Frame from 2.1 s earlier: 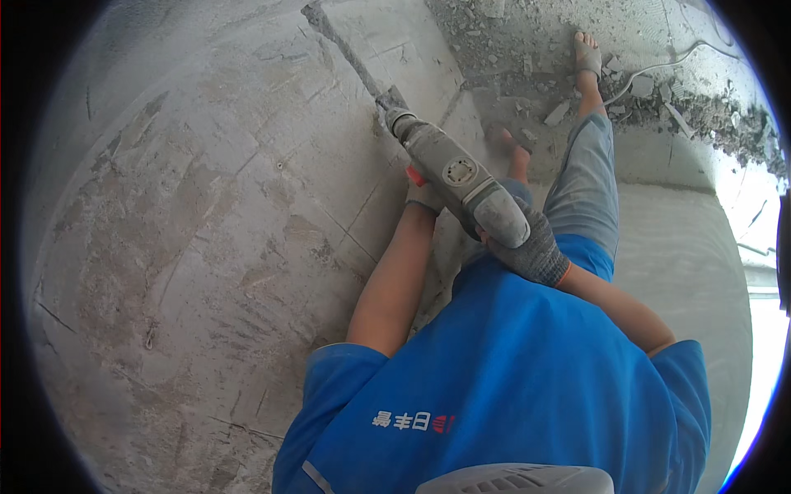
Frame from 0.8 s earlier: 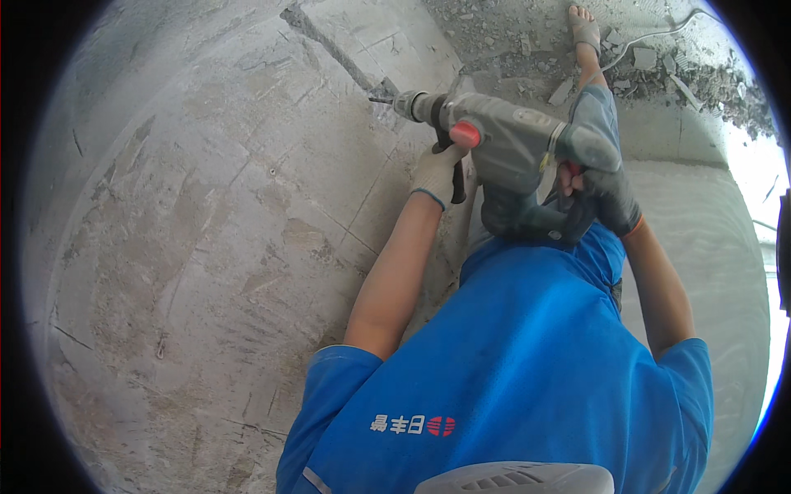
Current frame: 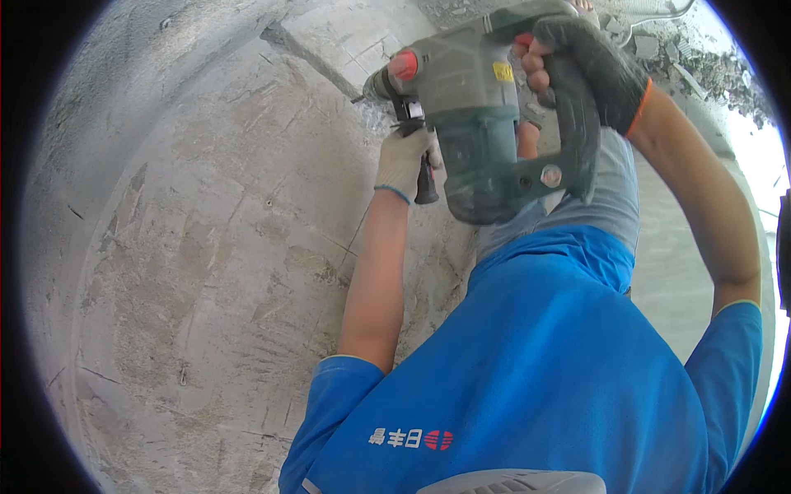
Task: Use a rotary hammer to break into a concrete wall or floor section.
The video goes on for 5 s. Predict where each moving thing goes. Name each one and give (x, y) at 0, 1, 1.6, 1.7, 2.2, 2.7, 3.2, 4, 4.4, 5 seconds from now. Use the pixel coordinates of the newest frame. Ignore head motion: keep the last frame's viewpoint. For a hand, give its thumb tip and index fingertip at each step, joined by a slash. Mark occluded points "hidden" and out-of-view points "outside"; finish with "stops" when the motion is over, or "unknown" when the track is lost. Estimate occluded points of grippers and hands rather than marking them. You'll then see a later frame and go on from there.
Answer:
grey-green rotary hammer: (482, 109) (458, 86) (458, 171) (459, 160) (473, 164) (443, 169) (436, 175) (440, 175) (428, 179) (437, 165)
left hand: (435, 128)/(433, 138) (428, 106)/(430, 100) (408, 148)/(423, 137) (415, 147)/(428, 137) (422, 144)/(436, 134) (403, 140)/(419, 131) (420, 149)/(430, 136) (423, 147)/(435, 135) (425, 158)/(435, 144) (438, 148)/(445, 129)
right hand: (531, 44)/(520, 47) outside/(442, 14) (508, 235)/(509, 205) (499, 223)/(502, 195) (512, 223)/(516, 212) (464, 233)/(470, 202) (462, 247)/(466, 216) (470, 251)/(469, 205) (449, 249)/(444, 208) (475, 236)/(470, 210)

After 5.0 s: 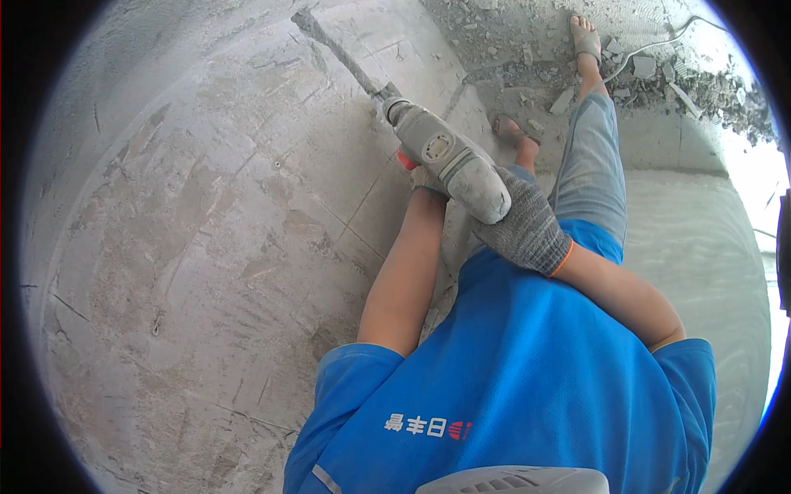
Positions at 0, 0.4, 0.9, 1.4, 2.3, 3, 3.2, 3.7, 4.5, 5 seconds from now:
grey-green rotary hammer: (442, 154) (434, 150) (481, 128) (484, 108) (486, 104) (527, 71) (602, 53) hidden hidden hidden
left hand: (443, 145)/(450, 129) (454, 154)/(459, 134) (446, 115)/(462, 107) (481, 116)/(476, 98) (468, 116)/(478, 100) (539, 134)/(532, 123) (552, 182)/(553, 175) (557, 240)/(558, 234) (293, 349)/(278, 354) (294, 344)/(282, 350)
right hand: (477, 212)/(474, 187) (466, 203)/(459, 173) (520, 168)/(518, 139) (521, 131)/(514, 102) (529, 129)/(522, 104) (591, 108)/(572, 74) (652, 90)/(636, 64) unknown

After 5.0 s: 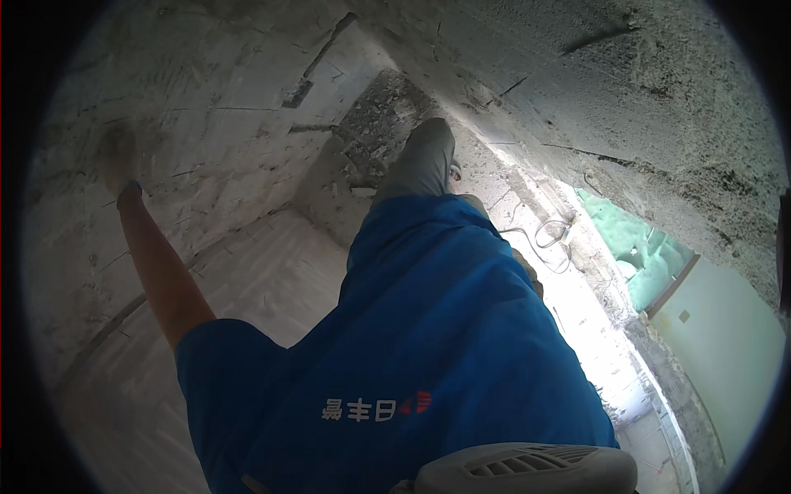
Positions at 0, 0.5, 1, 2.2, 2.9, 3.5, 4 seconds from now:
grey-green rotary hammer: (521, 260) (517, 265) (516, 251) (525, 263) (535, 246) (490, 185) (441, 162)
left hand: (126, 131)/(112, 129) (124, 134)/(114, 130) (132, 139)/(120, 140) (133, 136)/(126, 136) (137, 134)/(127, 137) (359, 180)/(361, 177) (456, 181)/(446, 166)

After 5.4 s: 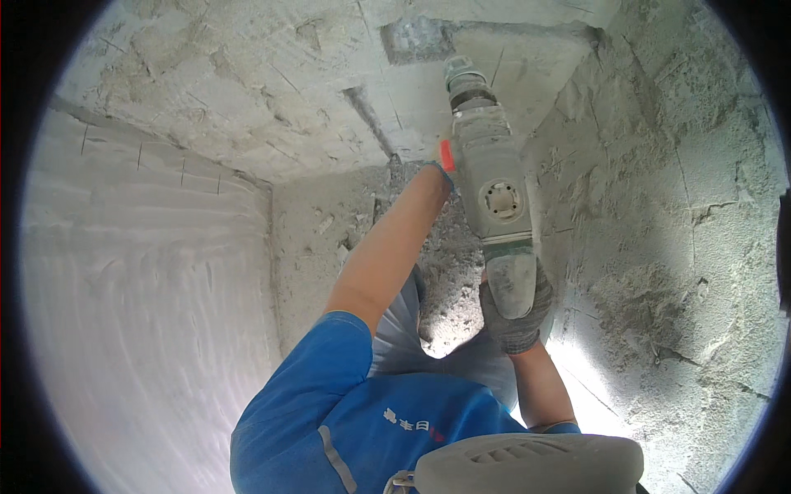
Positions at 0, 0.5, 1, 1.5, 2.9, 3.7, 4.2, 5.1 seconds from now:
grey-green rotary hammer: (494, 185) (507, 197) (517, 186) (528, 189) (499, 185) (512, 176) (528, 169) (514, 173)
left hand: (471, 114)/(488, 112) (487, 115)/(503, 115) (498, 118)/(513, 118) (490, 112)/(504, 108) (484, 118)/(502, 118) (484, 108)/(498, 100) (484, 109)/(504, 101) (476, 103)/(491, 103)
right hand: (480, 284)/(505, 255) (489, 298)/(523, 270) (498, 290)/(526, 263) (515, 302)/(543, 276) (482, 296)/(506, 269) (501, 288)/(512, 272) (526, 283)/(546, 255) (512, 282)/(525, 263)

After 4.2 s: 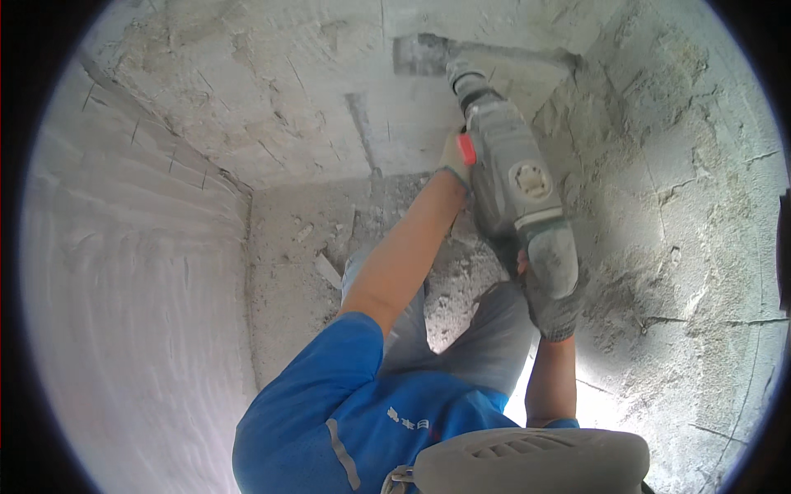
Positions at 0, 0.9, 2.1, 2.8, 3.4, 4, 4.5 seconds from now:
grey-green rotary hammer: (513, 175) (502, 177) (467, 185) (471, 190) (430, 187) (491, 176) (487, 179)
left hand: (472, 125)/(490, 119) (467, 119)/(479, 120) (440, 120)/(457, 122) (433, 118)/(448, 119) (386, 155)/(435, 127) (437, 124)/(454, 119) (438, 121)/(456, 113)
right hand: (517, 272)/(533, 248) (507, 268)/(518, 250) (465, 285)/(480, 257) (471, 290)/(487, 261) (412, 284)/(422, 256) (496, 261)/(513, 242) (498, 270)/(513, 244)

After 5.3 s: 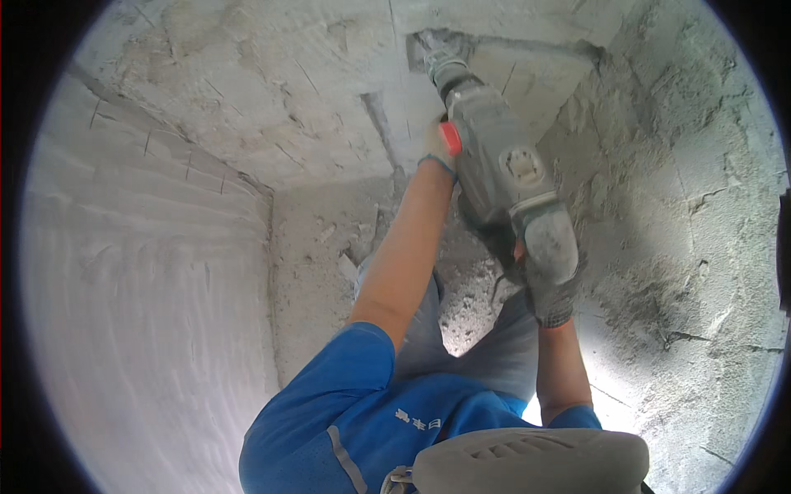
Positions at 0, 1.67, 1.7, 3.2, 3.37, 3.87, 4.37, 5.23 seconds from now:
grey-green rotary hammer: (507, 167) (514, 163) (514, 165) (509, 167) (498, 161) (503, 176) (487, 181) (488, 192)
left hand: (450, 107)/(470, 102) (456, 113)/(470, 107) (454, 114)/(469, 106) (458, 116)/(474, 108) (455, 121)/(469, 115) (447, 131)/(462, 125) (461, 123)/(475, 117) (455, 122)/(468, 119)
right hand: (515, 263)/(529, 233) (539, 250)/(555, 226) (538, 248)/(555, 225) (539, 248)/(551, 226) (522, 253)/(546, 223) (524, 257)/(550, 233) (496, 267)/(536, 222) (487, 266)/(528, 227)

